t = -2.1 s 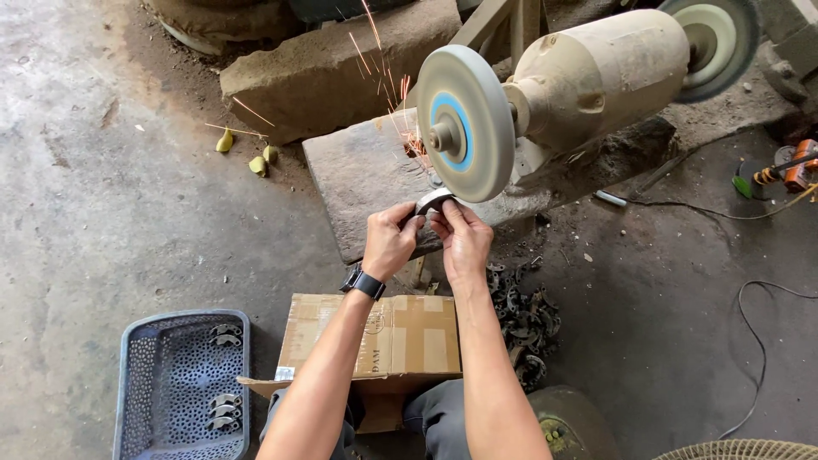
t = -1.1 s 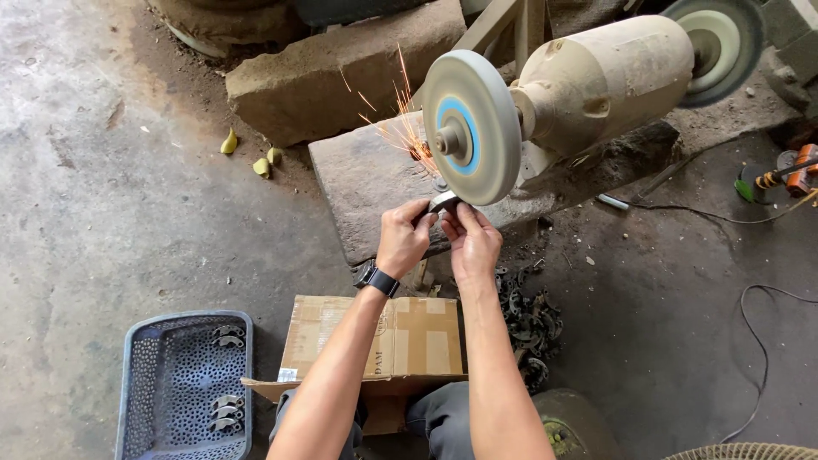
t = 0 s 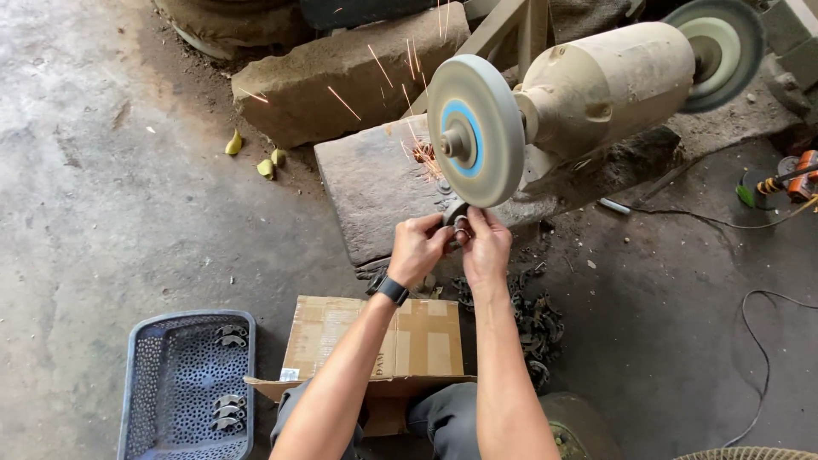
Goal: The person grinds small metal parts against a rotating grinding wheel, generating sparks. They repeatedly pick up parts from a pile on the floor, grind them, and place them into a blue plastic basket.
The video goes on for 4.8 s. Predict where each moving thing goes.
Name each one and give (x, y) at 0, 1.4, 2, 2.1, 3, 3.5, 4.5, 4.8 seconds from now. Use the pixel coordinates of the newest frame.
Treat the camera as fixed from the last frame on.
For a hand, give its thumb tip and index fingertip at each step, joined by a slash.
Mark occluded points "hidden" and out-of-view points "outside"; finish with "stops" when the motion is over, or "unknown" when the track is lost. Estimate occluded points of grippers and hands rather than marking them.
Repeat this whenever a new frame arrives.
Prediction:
left hand: (448, 227)/(443, 233) (437, 220)/(435, 207) (463, 217)/(458, 225) (462, 217)/(457, 224) (459, 217)/(459, 222) (446, 227)/(441, 214) (438, 219)/(437, 210) (445, 221)/(440, 209)
right hand: (474, 207)/(469, 202) (470, 207)/(465, 203) (491, 200)/(485, 194) (492, 199)/(487, 194) (488, 199)/(483, 195) (478, 214)/(470, 208) (467, 197)/(461, 191) (477, 206)/(471, 201)

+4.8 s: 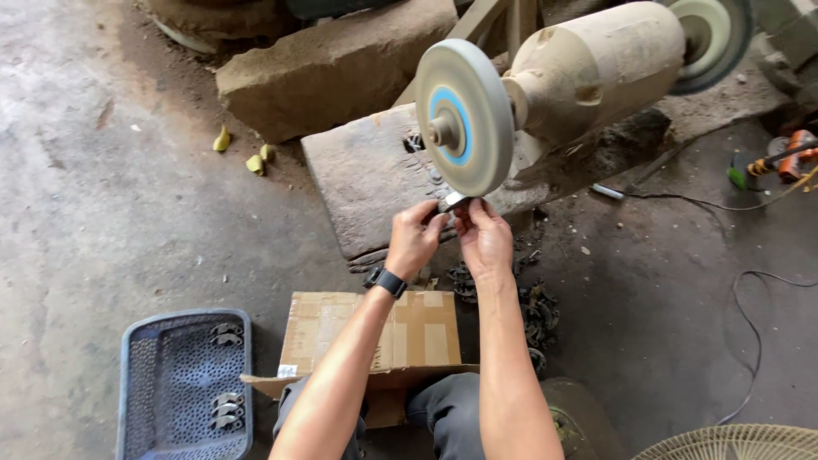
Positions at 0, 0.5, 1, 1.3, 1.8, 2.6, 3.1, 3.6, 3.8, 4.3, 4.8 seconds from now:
curved metal part: (454, 201) (466, 204) (471, 201) (469, 202) (442, 197) (447, 193) (434, 193) stops
left hand: (444, 215)/(439, 203) (461, 208)/(460, 206) (469, 208)/(465, 200) (461, 215)/(461, 208) (436, 208)/(430, 198) (436, 206)/(433, 196) (417, 211)/(415, 195) (419, 206)/(419, 193) (420, 206)/(420, 195) (410, 206)/(410, 193) (417, 212)/(417, 200)
right hand: (477, 199)/(470, 194) (493, 195)/(486, 188) (500, 193)/(496, 189) (489, 194)/(485, 189) (467, 201)/(457, 197) (468, 193)/(461, 186) (450, 198)/(444, 193) (450, 193)/(444, 188) (449, 194)/(444, 188) (443, 192)/(435, 188) (448, 197)/(441, 194)

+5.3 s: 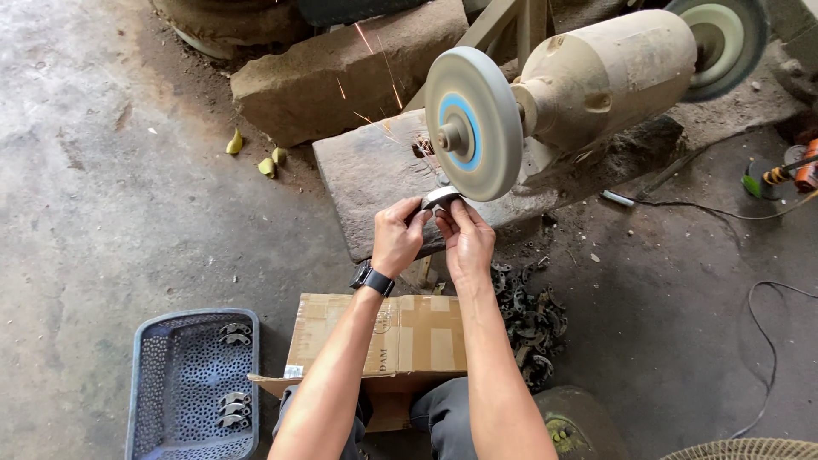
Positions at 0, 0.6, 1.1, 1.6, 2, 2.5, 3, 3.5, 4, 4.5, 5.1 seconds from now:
curved metal part: (438, 197) (434, 197) (430, 195) (435, 193) (458, 204) (452, 203) (437, 200) (470, 213) (463, 212) (443, 204) (435, 191)
left hand: (423, 211)/(422, 198) (416, 214)/(417, 200) (415, 212)/(415, 199) (416, 211)/(416, 197) (448, 215)/(446, 208) (444, 217)/(445, 221) (418, 214)/(416, 199) (461, 225)/(459, 224) (457, 220)/(457, 223) (422, 219)/(422, 206) (422, 205)/(419, 194)
right hand: (459, 203)/(452, 198) (451, 203)/(444, 198) (447, 200)/(441, 197) (451, 200)/(442, 195) (480, 202)/(475, 196) (476, 201)/(474, 195) (453, 206)/(446, 199) (488, 209)/(485, 203) (488, 205)/(483, 200) (456, 210)/(451, 204) (453, 199)/(446, 195)

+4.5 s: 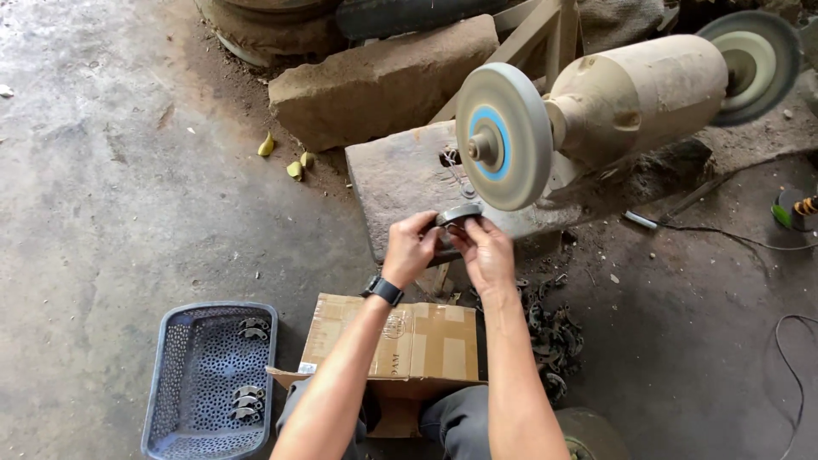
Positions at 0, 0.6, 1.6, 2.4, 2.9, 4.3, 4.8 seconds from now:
curved metal part: (458, 213) (450, 201) (464, 209) (443, 199) stops
left hand: (437, 228)/(437, 215) (437, 213)/(435, 203) (453, 213)/(451, 203) (424, 215)/(424, 206) stops
right hand: (470, 220)/(465, 214) (467, 210)/(460, 205) (482, 218)/(474, 211) (457, 208)/(450, 204) stops

